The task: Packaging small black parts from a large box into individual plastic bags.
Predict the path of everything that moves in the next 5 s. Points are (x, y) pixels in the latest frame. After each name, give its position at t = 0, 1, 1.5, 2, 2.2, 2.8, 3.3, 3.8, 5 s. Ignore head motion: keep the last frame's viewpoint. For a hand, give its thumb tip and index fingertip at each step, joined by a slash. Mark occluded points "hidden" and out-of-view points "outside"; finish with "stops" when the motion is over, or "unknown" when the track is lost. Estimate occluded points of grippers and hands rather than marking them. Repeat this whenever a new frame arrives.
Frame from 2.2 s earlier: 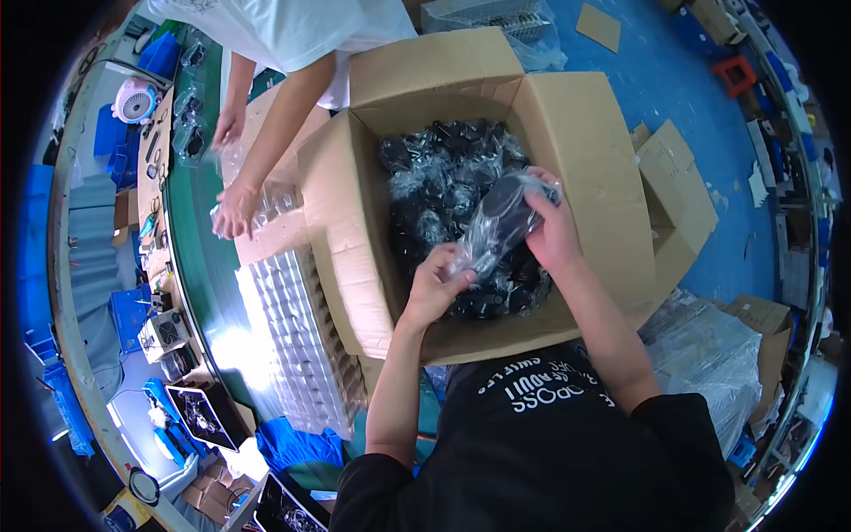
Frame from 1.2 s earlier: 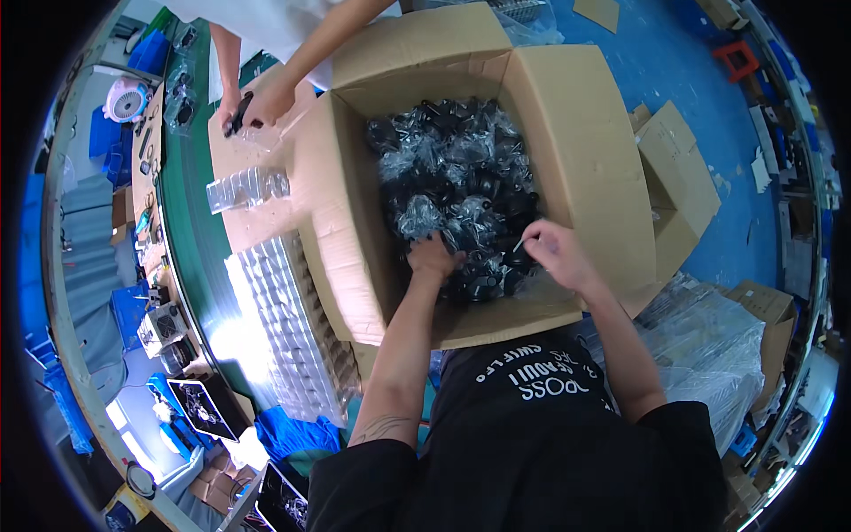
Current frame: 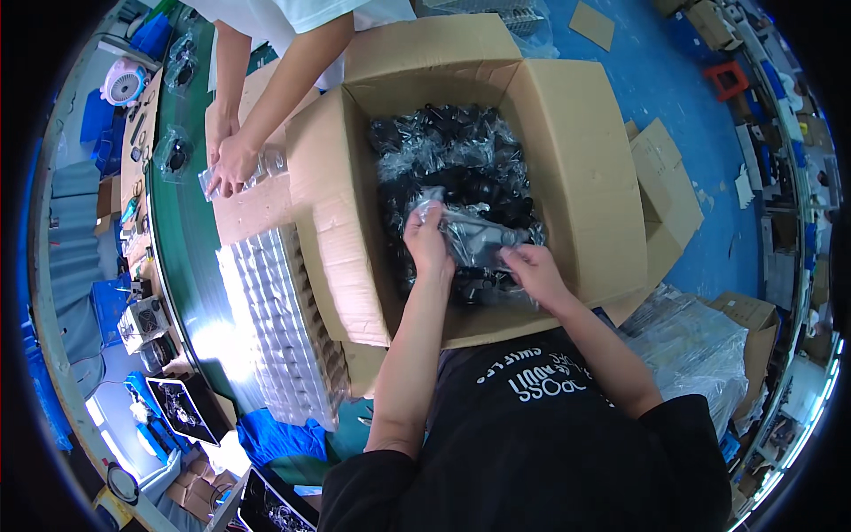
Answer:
bunch of empty clear plastic bags: hidden (532, 269) (487, 285) (514, 292) (549, 241) (509, 179) (489, 267) (508, 254) (521, 272)
black part in clear bag: hidden hidden (416, 205) (486, 240) (499, 217) hidden hidden hidden hidden
black part in clear bag: hidden hidden hidden hidden hidden hidden (463, 198) (477, 227) hidden
left hand: (431, 206)/(435, 205) (415, 160)/(407, 164) (413, 230)/(415, 215) (448, 237)/(452, 223) (442, 215)/(445, 208) (402, 178)/(398, 180) (412, 214)/(406, 201) (435, 219)/(437, 203) (388, 172)/(396, 170)
right hand: (507, 259)/(509, 269) (579, 249)/(571, 235) (505, 204)/(490, 195) (518, 231)/(532, 248) (544, 213)/(560, 231) (540, 161)/(549, 174) (508, 182)/(490, 195) (527, 227)/(537, 233) (507, 226)/(500, 203)

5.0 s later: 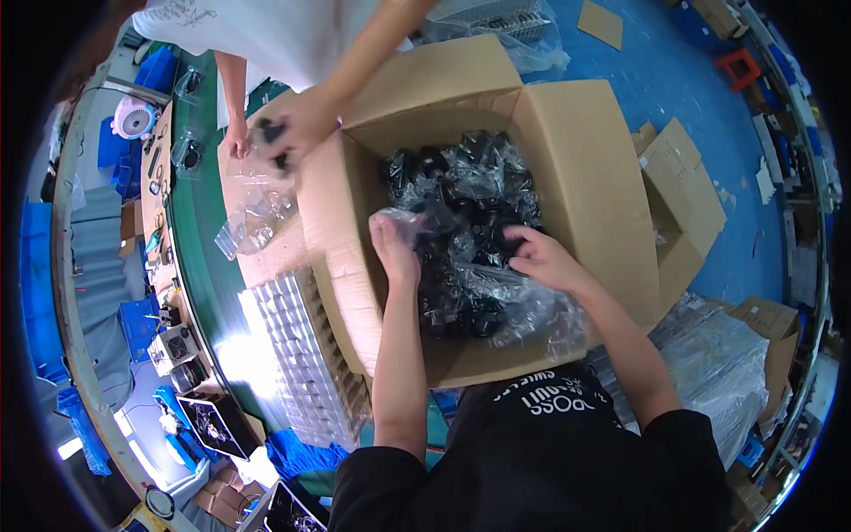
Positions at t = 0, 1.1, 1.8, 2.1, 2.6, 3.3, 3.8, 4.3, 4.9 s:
bunch of empty clear plastic bags: (532, 309) (537, 317) (526, 292) (511, 327) (514, 321) (521, 266) (504, 324) (504, 326) (538, 318)
black part in clear bag: (423, 226) (502, 261) hidden hidden hidden hidden hidden hidden hidden
black part in clear bag: hidden hidden (476, 174) (461, 217) (480, 289) hidden hidden hidden hidden
black part in clear bag: hidden hidden hidden hidden hidden (436, 173) (453, 225) (477, 265) (506, 267)
left hand: (398, 213)/(406, 211) (425, 222)/(439, 234) (472, 185)/(472, 183) (421, 211)/(428, 212) (422, 235)/(431, 243) (435, 173)/(431, 177) (383, 178)/(394, 180) (404, 224)/(421, 235) (441, 230)/(442, 224)
right hand: (518, 264)/(511, 239) (538, 267)/(546, 286) (577, 286)/(580, 291) (526, 268)/(514, 262) (526, 296)/(529, 295) (560, 282)/(569, 292) (515, 271)/(511, 288) (510, 293)/(515, 301) (546, 286)/(554, 296)

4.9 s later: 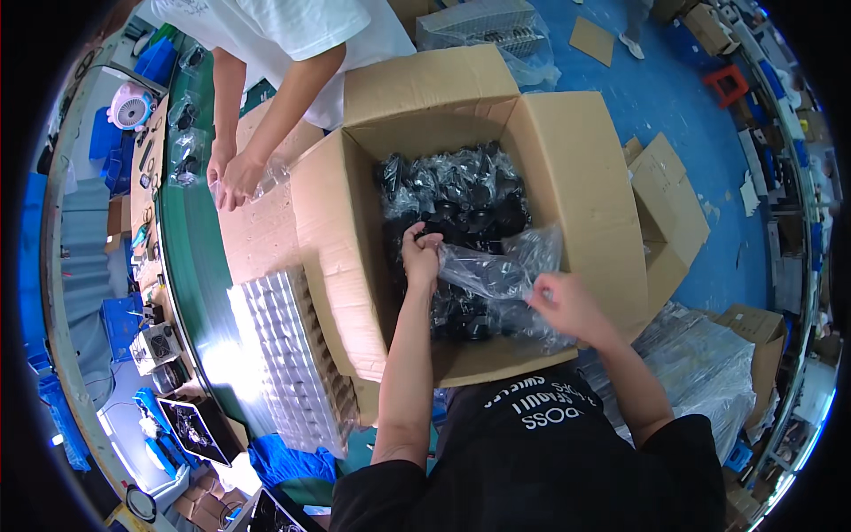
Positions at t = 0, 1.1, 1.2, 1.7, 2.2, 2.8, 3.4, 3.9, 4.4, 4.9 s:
bunch of empty clear plastic bags: (532, 317) (543, 293) (539, 281) (533, 306) (522, 305) (509, 285) (525, 317) (510, 326) (534, 306) (517, 280)
black part in clear bag: hidden (495, 156) (486, 180) (493, 268) (497, 255) (522, 245) hidden hidden hidden hidden
black part in clear bag: hidden hidden hidden hidden hidden hidden (454, 170) (494, 243) (513, 242) hidden
left hand: (434, 233)/(435, 227) (478, 152)/(480, 152) (460, 152)/(465, 154) (507, 224)/(505, 228) (454, 237)/(462, 245) (442, 228)/(442, 247) (465, 176)/(462, 175) (466, 241)/(471, 252) (441, 235)/(444, 239) (457, 183)/(453, 175)
right hand: (540, 285)/(547, 295) (573, 271)/(569, 273) (549, 235)/(542, 227) (518, 260)/(523, 257) (543, 259)/(552, 279) (533, 281)/(555, 299) (564, 315)/(557, 315) (530, 260)/(524, 271) (563, 264)/(566, 281) (571, 297)/(576, 303)

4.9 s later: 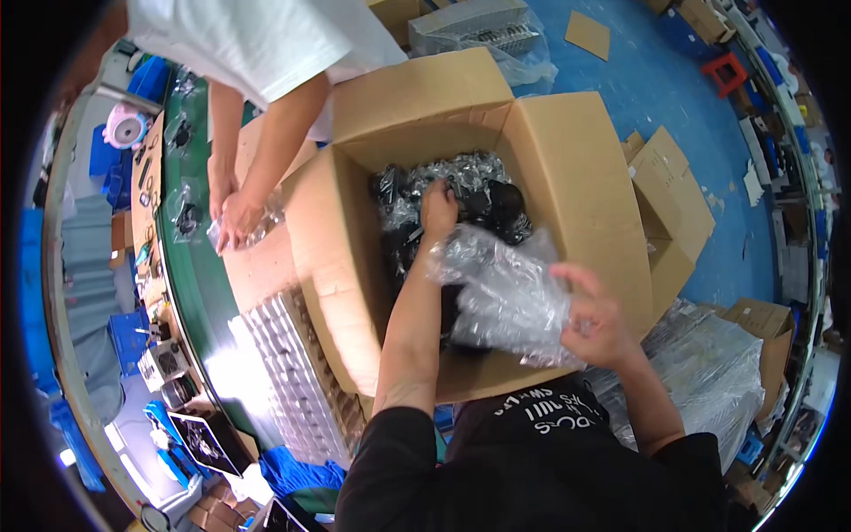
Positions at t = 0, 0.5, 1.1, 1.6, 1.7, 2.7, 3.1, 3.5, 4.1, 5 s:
bunch of empty clear plastic bags: (512, 299) (513, 322) (518, 329) (529, 294) (527, 288) (523, 343) (525, 329) (525, 352) (538, 283) (534, 338)
black part in clear bag: hidden (436, 176) (490, 264) (504, 219) (513, 224) hidden hidden hidden hidden hidden
black part in clear bag: hidden hidden hidden hidden hidden (461, 274) (480, 284) (515, 298) hidden hidden
left hand: (451, 191)/(447, 183) (455, 180)/(451, 175) (449, 228)/(459, 235) (434, 207)/(441, 216) (418, 212)/(422, 218) (444, 247)/(453, 257) (442, 237)/(457, 248) (486, 258)/(478, 281) (461, 259)/(460, 250) (442, 261)/(444, 255)
right hand: (568, 314)/(573, 320) (556, 345)/(553, 339) (535, 297)/(544, 294) (547, 236)/(556, 249) (545, 226)/(555, 240) (531, 317)/(528, 302) (513, 303)/(519, 297) (538, 318)/(556, 329) (586, 278)/(600, 285) (556, 330)/(551, 323)

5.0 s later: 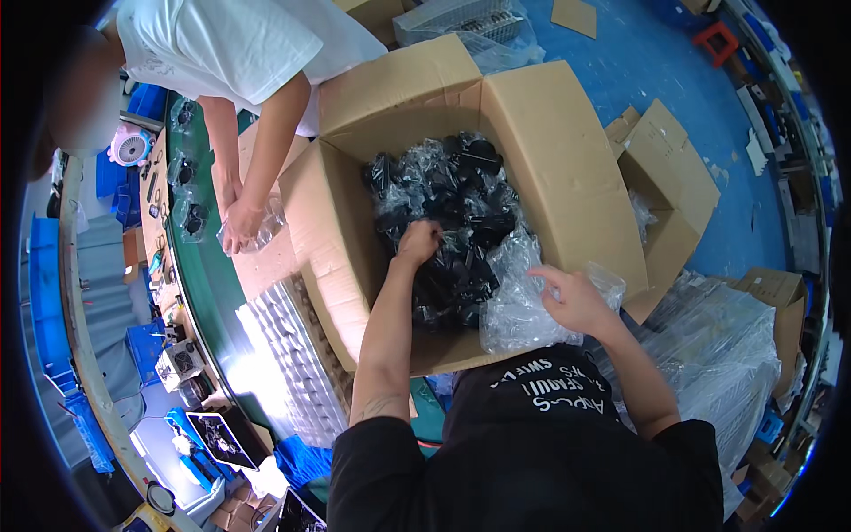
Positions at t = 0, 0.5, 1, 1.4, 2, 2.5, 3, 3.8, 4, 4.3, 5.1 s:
bunch of empty clear plastic bags: (525, 303) (495, 295) (522, 273) (545, 279) (518, 273) (525, 305) (485, 313) (510, 286) (503, 259) (517, 278) (493, 304)
black part in clear bag: (445, 246) (460, 237) (485, 231) (511, 215) hidden hidden hidden hidden hidden hidden hidden
black part in clear bag: hidden hidden hidden hidden (459, 240) (442, 203) (463, 227) (468, 247) hidden hidden hidden
black part in clear bag: hidden hidden hidden hidden hidden hidden hidden hidden hidden (435, 187) (460, 181)
left hand: (439, 240)/(441, 235) (444, 223)/(446, 228) (474, 262)/(485, 233) (463, 239)/(469, 223) (457, 247)/(454, 248) (380, 204)/(390, 206) (393, 203)/(395, 210) (402, 211)/(410, 224) (401, 218)/(411, 228) (459, 210)/(445, 206) (441, 208)/(456, 204)
right hand: (546, 294)/(542, 288) (480, 244)/(502, 247) (515, 201)/(516, 213) (573, 211)/(553, 205) (567, 283)/(565, 277) (513, 278)/(525, 278) (499, 234)/(480, 257) (509, 227)/(528, 240) (510, 214)/(531, 225) (564, 280)/(565, 278) (475, 245)/(478, 252)

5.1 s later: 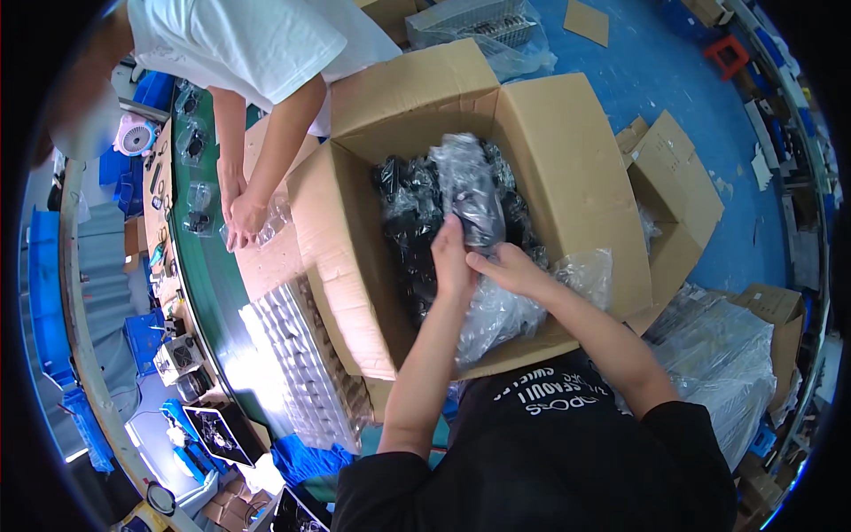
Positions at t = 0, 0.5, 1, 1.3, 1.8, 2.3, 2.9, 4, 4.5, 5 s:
bunch of empty clear plastic bags: (499, 317) (520, 327) (520, 283) (556, 285) (519, 287) (510, 340) (515, 326) (506, 333) (536, 347) (557, 367)
black part in clear bag: (469, 193) (494, 251) hidden hidden hidden hidden hidden hidden hidden hidden
black part in clear bag: hidden hidden hidden (397, 210) (402, 230) (440, 281) (469, 267) (488, 264) (516, 273) (530, 285)
left hand: (450, 219)/(464, 215) (453, 214)/(457, 210) (408, 220)/(403, 211) (408, 223)/(403, 221) (381, 229)/(386, 221) (381, 242)/(386, 243) (420, 242)/(429, 244) (454, 241)/(462, 242) (414, 224)/(428, 234) (511, 266)/(543, 276)
right hand: (483, 258)/(485, 264) (517, 281)/(527, 301) (544, 261)/(557, 265) (554, 280)/(567, 281) (546, 290)/(551, 287) (507, 296)/(508, 306) (509, 288)/(519, 292) (514, 295)/(520, 299) (565, 282)/(569, 302) (579, 294)/(579, 302)

